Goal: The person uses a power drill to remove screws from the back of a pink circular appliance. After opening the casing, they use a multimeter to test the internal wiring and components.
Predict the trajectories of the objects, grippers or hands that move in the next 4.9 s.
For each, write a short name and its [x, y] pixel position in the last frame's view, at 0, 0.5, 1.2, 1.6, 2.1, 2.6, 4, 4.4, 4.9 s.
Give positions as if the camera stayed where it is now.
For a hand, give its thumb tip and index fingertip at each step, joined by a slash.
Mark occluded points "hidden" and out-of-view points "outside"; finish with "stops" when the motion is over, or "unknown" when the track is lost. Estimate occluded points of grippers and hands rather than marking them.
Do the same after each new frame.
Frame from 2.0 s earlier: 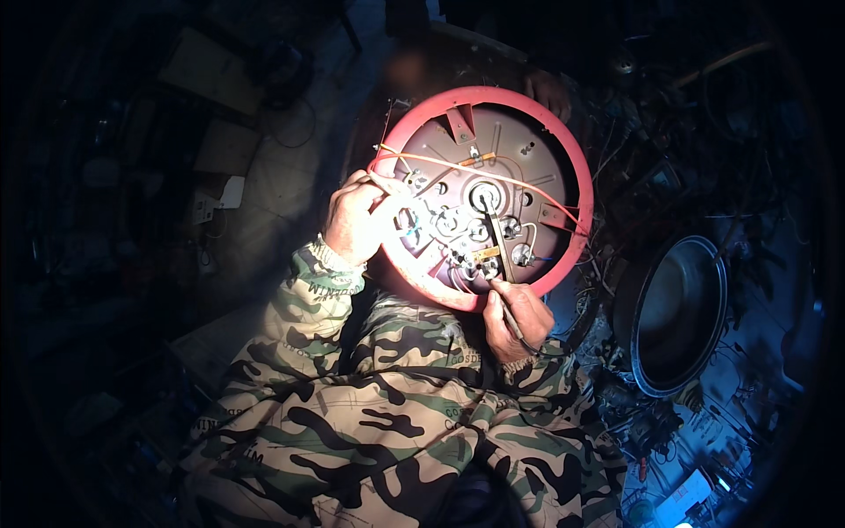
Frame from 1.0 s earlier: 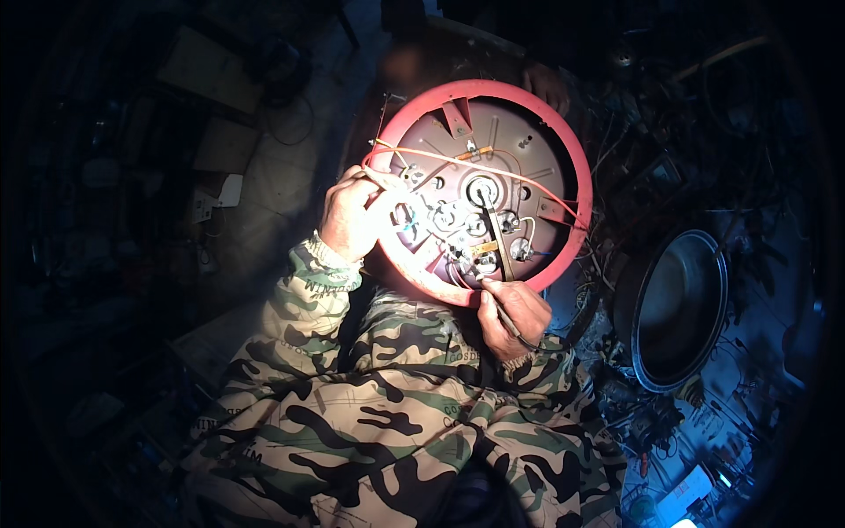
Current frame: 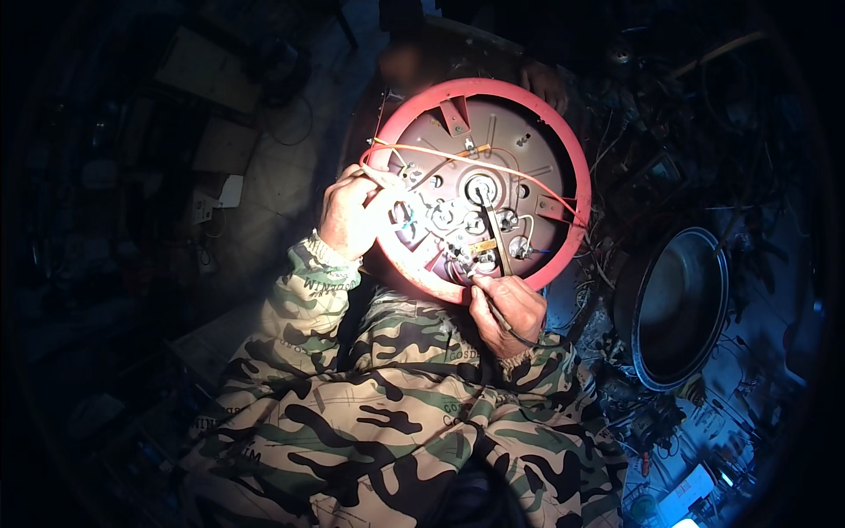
black multimeter probe: [492, 309] [540, 288] [538, 286] [537, 286] [534, 290] [527, 291] [548, 313] [546, 310] [508, 316]
right hand: [480, 290]/[484, 277] [535, 281]/[527, 271] [533, 280]/[524, 270] [529, 281]/[523, 270] [524, 281]/[518, 271] [511, 284]/[509, 272] [538, 298]/[541, 288] [534, 296]/[538, 286] [499, 300]/[505, 287]

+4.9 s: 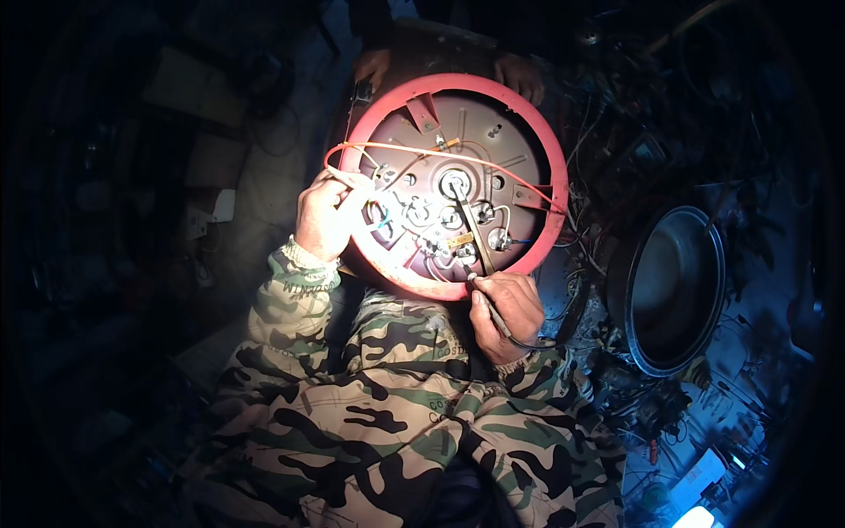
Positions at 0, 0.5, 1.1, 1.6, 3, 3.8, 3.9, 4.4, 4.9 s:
red multimeter probe: [346, 180] [341, 178] [363, 186] [388, 217] [387, 221] [427, 224] [427, 225] [431, 224] [442, 266]
black multimeter probe: [490, 309] [487, 307] [500, 305] [536, 314] hidden [496, 304] [486, 302] [481, 299] [469, 292]
left hand: [363, 188]/[366, 186] [359, 188]/[360, 186] [372, 196]/[376, 192] [406, 223]/[408, 211] [404, 229]/[403, 213] [440, 265]/[439, 246] [442, 266]/[440, 246] [449, 258]/[442, 239] [443, 267]/[462, 258]
right hand: [480, 293]/[483, 279] [475, 293]/[481, 279] [490, 288]/[495, 280] [534, 305]/[526, 297] [552, 312]/[537, 320] [483, 302]/[488, 289] [476, 299]/[482, 287] [471, 294]/[478, 283] [460, 286]/[463, 275]

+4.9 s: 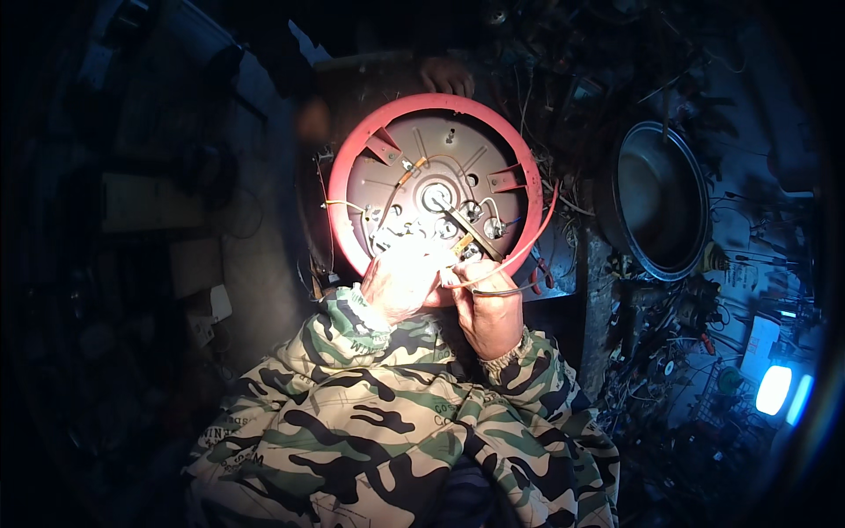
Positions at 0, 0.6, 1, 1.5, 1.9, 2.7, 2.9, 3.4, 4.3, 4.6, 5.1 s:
red multimeter probe: [437, 271] [441, 281] [440, 283] [440, 284] [441, 285] [443, 285] [443, 286] [439, 286] [359, 219] stops
black multimeter probe: [469, 286] [471, 293] [468, 293] [465, 292] [465, 293] [468, 295] [468, 295] [467, 296] [514, 295] stops
left hand: [439, 271]/[453, 257] [442, 277]/[455, 267] [442, 281]/[456, 267] [435, 276]/[454, 264] [438, 277]/[454, 268] [446, 278]/[451, 271] [440, 284]/[457, 270] [444, 276]/[449, 270] [377, 234]/[382, 236] stops
right hand: [459, 284]/[457, 273] [455, 290]/[456, 278] [478, 299]/[486, 288] [513, 281]/[507, 280] [513, 283]/[509, 289] [514, 286]/[512, 291] [513, 288]/[521, 291] [453, 298]/[454, 279] [526, 282]/[514, 281] stops

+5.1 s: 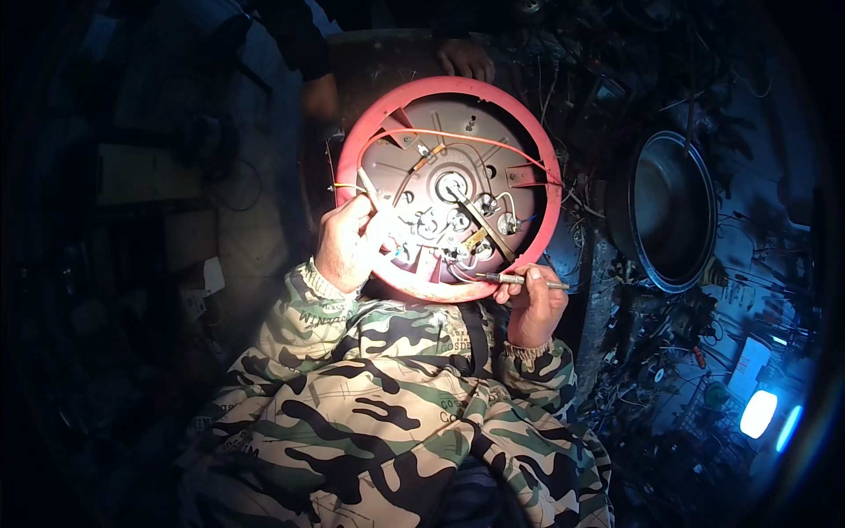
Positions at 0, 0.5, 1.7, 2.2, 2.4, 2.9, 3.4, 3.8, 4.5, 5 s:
red multimeter probe: [371, 193] [370, 195] [375, 193] [349, 179] [343, 168] [337, 179] [330, 182] [339, 182] stops
black multimeter probe: [523, 281] [530, 280] [529, 275] [518, 285] [507, 273] [503, 246] [450, 256] [423, 249] [426, 255] [428, 256]
left hand: [388, 213]/[392, 217] [391, 214]/[392, 218] [392, 217]/[393, 210] [369, 191]/[370, 187] [363, 183]/[364, 185] [357, 193]/[360, 187] [347, 189]/[347, 175] stops
right hand: [534, 270]/[518, 271] [536, 271]/[519, 267] [519, 271]/[516, 257] [502, 274]/[505, 259] [493, 269]/[494, 255] [489, 245]/[484, 232] [440, 250]/[431, 232] [414, 244]/[409, 229] stops

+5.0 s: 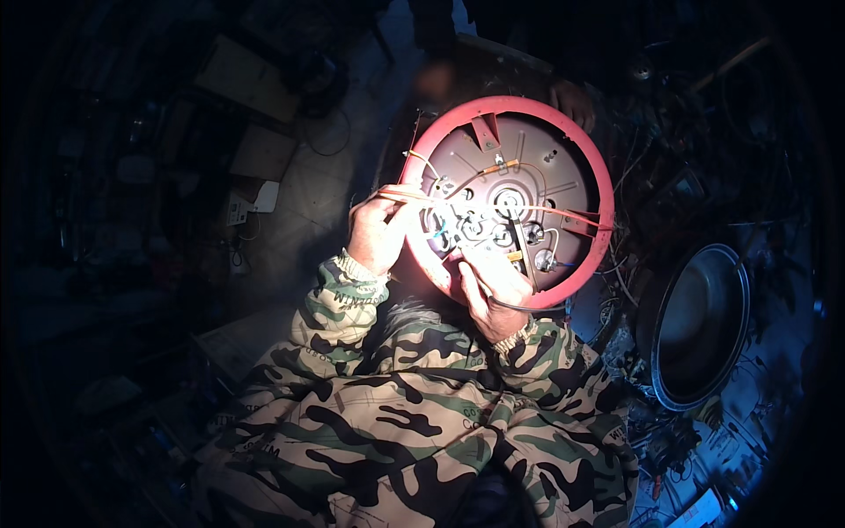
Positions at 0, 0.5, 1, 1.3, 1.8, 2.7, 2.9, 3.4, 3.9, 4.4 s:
black multimeter probe: [475, 276] [471, 262] [469, 262] [465, 263] [474, 267] [490, 275] [525, 305] [522, 299] stops
right hand: [469, 266]/[467, 247] [461, 253]/[462, 233] [459, 256]/[461, 234] [452, 257]/[454, 237] unknown

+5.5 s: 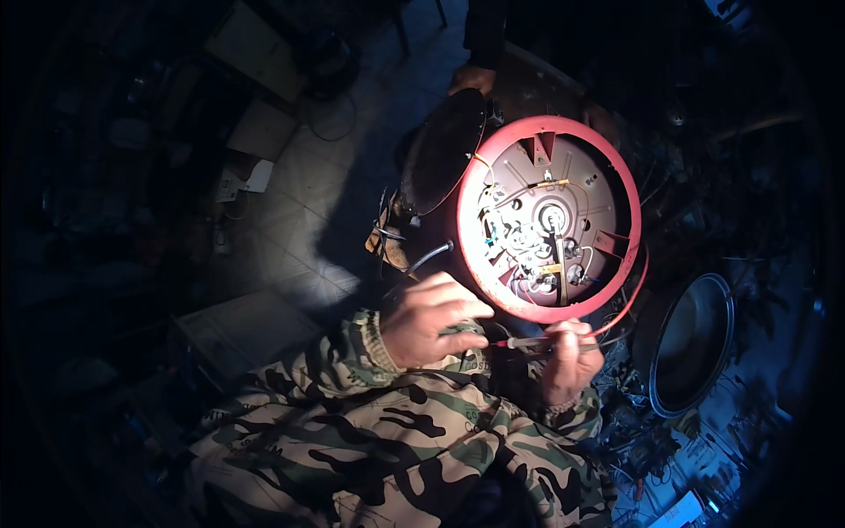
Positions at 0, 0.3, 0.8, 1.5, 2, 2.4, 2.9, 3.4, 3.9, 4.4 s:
red multimeter probe: [531, 342] [645, 359] [607, 352] [610, 335] [596, 334] [605, 324] hidden hidden hidden hidden
black multimeter probe: [544, 347] [649, 364] [610, 358] [612, 342] [599, 338] [607, 327] hidden hidden hidden hidden
black power cord: [420, 263] [420, 263] [410, 289] [423, 298] [469, 260] [430, 265] [399, 269] [404, 269] [394, 248] [395, 225]
left hand: [481, 338]/[481, 306] [374, 223]/[366, 217] [376, 224]/[379, 226] [399, 247]/[389, 227] [448, 260]/[446, 254] [439, 253]/[437, 260] [366, 269]/[369, 265] [386, 286]/[385, 278] [354, 263]/[358, 281] [322, 253]/[342, 282]
right hand: [572, 332]/[557, 331] [684, 344]/[666, 345] [640, 339]/[626, 340] [638, 322]/[626, 324] [621, 318]/[610, 320] [629, 308]/[617, 312] [621, 327]/[626, 321] [612, 349]/[613, 345] [590, 350]/[590, 344] [433, 327]/[445, 318]

